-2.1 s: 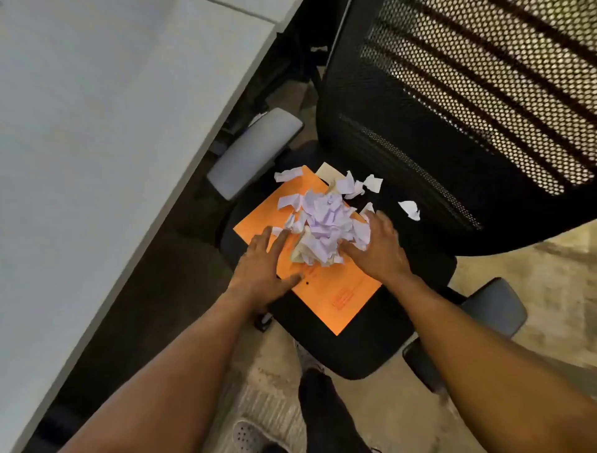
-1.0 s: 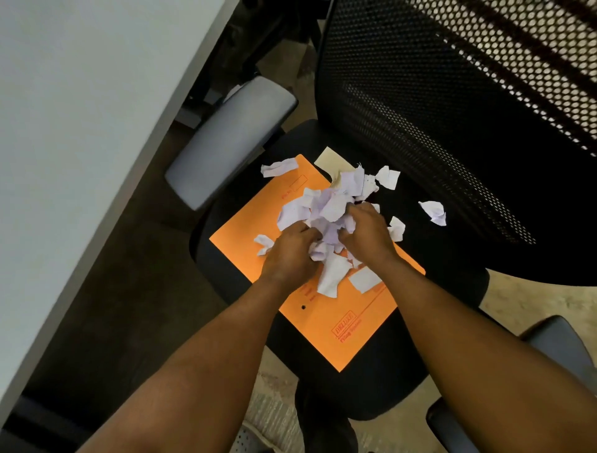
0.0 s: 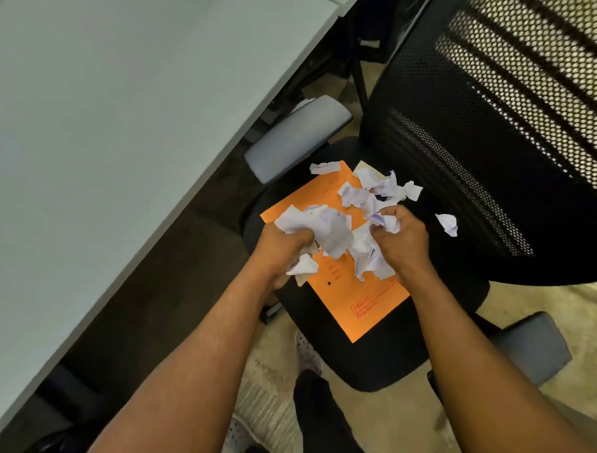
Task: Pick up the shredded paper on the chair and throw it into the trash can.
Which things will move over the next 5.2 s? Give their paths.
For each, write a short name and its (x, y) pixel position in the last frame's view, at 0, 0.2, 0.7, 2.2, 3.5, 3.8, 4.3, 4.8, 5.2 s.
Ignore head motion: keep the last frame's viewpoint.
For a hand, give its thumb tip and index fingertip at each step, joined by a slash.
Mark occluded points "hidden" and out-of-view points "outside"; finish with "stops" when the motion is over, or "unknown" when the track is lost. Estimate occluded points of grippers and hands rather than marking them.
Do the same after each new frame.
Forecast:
bunch of white paper scraps: (314, 232) (259, 270) outside outside hidden hidden hidden hidden hidden
bunch of white paper scraps: (373, 243) (326, 255) (88, 448) outside hidden hidden hidden hidden hidden
bunch of white paper scraps: (354, 196) (354, 196) (354, 196) (354, 196) (354, 196) (354, 196) (349, 211) (341, 228) (360, 250)
bunch of white and beige paper scraps: (381, 183) (381, 183) (381, 183) (381, 183) (381, 183) (381, 183) (368, 181) (388, 194) (429, 209)
left hand: (308, 244)/(314, 235) (255, 284)/(259, 273) outside outside (327, 268)/(310, 227) (345, 219)/(337, 178) (356, 205)/(345, 184) (346, 242)/(326, 213) (367, 258)/(362, 233)
right hand: (372, 226)/(374, 217) (325, 248)/(325, 239) (91, 435)/(80, 435) outside (351, 246)/(363, 227) (385, 211)/(413, 189) (355, 189)/(366, 170) (391, 202)/(393, 191) (424, 220)/(439, 199)

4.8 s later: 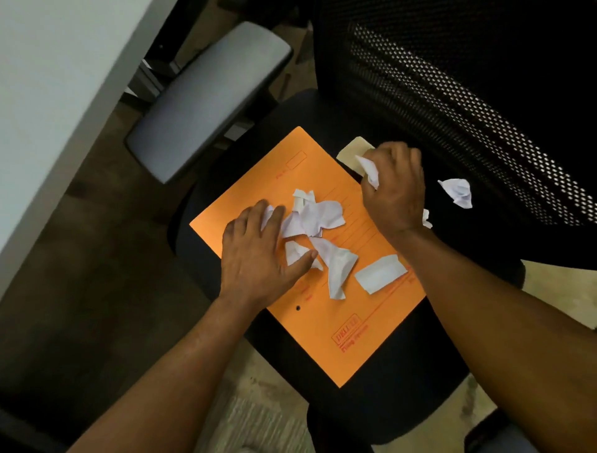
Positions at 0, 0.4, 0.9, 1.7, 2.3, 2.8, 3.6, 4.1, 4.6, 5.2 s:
bunch of white paper scraps: (306, 224) (338, 248) (336, 267) (128, 369) outside outside hidden hidden hidden hidden
bunch of white and beige paper scraps: (366, 163) (428, 177) (364, 256) (156, 375) outside outside hidden hidden hidden hidden
left hand: (313, 247)/(282, 207) (348, 262)/(337, 225) (334, 277)/(328, 260) (85, 393)/(96, 383) outside outside outside outside (184, 396)/(173, 352) (385, 226)/(383, 181)
right hand: (372, 175)/(373, 158) (423, 195)/(442, 159) (357, 253)/(377, 247) (132, 349)/(140, 343) outside outside outside outside (163, 399)/(177, 387) (411, 241)/(433, 212)

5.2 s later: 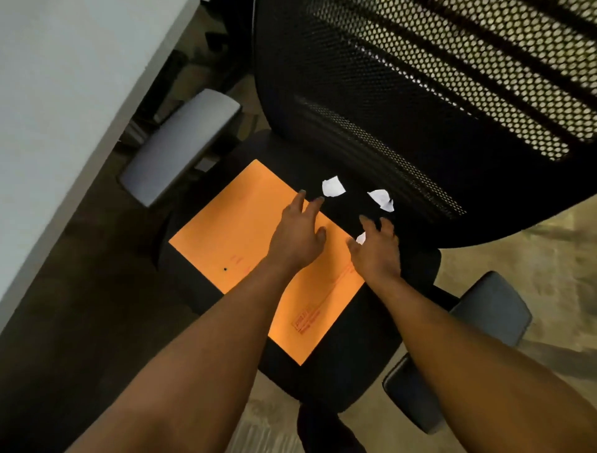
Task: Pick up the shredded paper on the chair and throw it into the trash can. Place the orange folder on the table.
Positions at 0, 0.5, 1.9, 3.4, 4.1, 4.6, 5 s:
small white paper scrap: (333, 187) (342, 188) outside hidden hidden hidden hidden
small crumpled white paper scraps: (382, 199) (379, 198) (76, 452) hidden hidden hidden hidden
left hand: (324, 229)/(319, 195) (338, 212)/(352, 189) outside outside outside (205, 391)/(193, 356) (259, 315)/(230, 305)
right hand: (349, 240)/(364, 216) (372, 223)/(372, 208) (63, 420)/(70, 428) outside outside (230, 321)/(257, 303) (313, 267)/(346, 231)

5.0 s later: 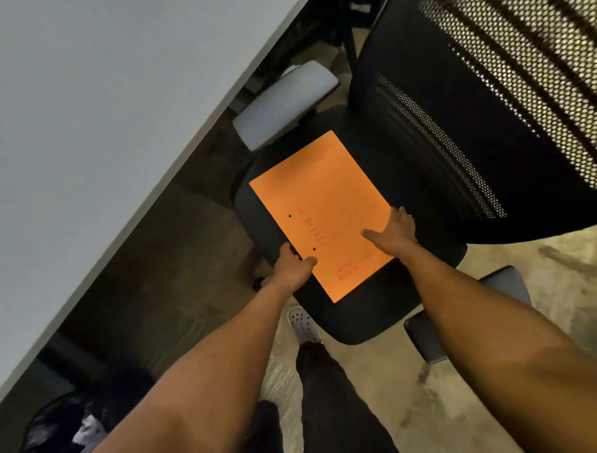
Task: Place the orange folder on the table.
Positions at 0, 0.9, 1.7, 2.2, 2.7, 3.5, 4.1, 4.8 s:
orange folder: (331, 213) (317, 250) (39, 333) outside outside outside outside outside
left hand: (314, 256)/(288, 245) (272, 292)/(275, 268) outside outside outside outside outside outside
right hand: (362, 231)/(394, 209) (366, 274)/(386, 264) (143, 350)/(152, 307) outside outside outside outside outside

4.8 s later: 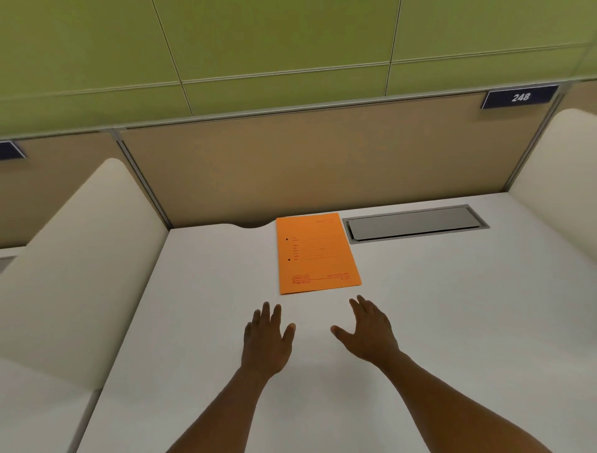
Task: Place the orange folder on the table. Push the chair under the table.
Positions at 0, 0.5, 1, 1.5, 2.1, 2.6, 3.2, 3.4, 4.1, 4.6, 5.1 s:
left hand: (290, 323)/(275, 303) outside/(253, 430) outside outside unknown
right hand: (333, 325)/(354, 297) outside/(366, 430) outside outside unknown

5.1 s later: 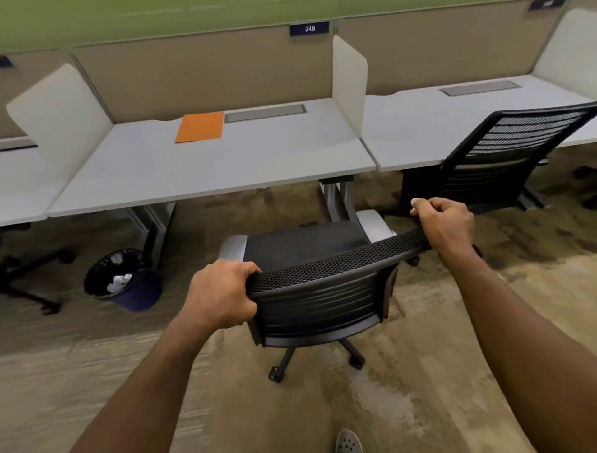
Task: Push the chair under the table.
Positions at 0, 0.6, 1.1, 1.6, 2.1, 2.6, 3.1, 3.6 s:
black mesh office chair: (319, 290) (279, 304) (232, 284) (221, 255) (215, 234) (214, 222) (214, 216) (214, 213)
left hand: (254, 299)/(263, 276) (184, 308)/(172, 282) (88, 224)/(87, 226) (85, 184)/(77, 179) (87, 158)/(73, 156) (92, 145)/(86, 147) (95, 135)/(95, 142) (97, 135)/(96, 140)
right hand: (417, 198)/(414, 218) (333, 199)/(333, 220) (226, 199)/(264, 226) (198, 165)/(235, 184) (196, 136)/(219, 145) (195, 127)/(214, 139) (188, 118)/(211, 131) (177, 114)/(205, 134)

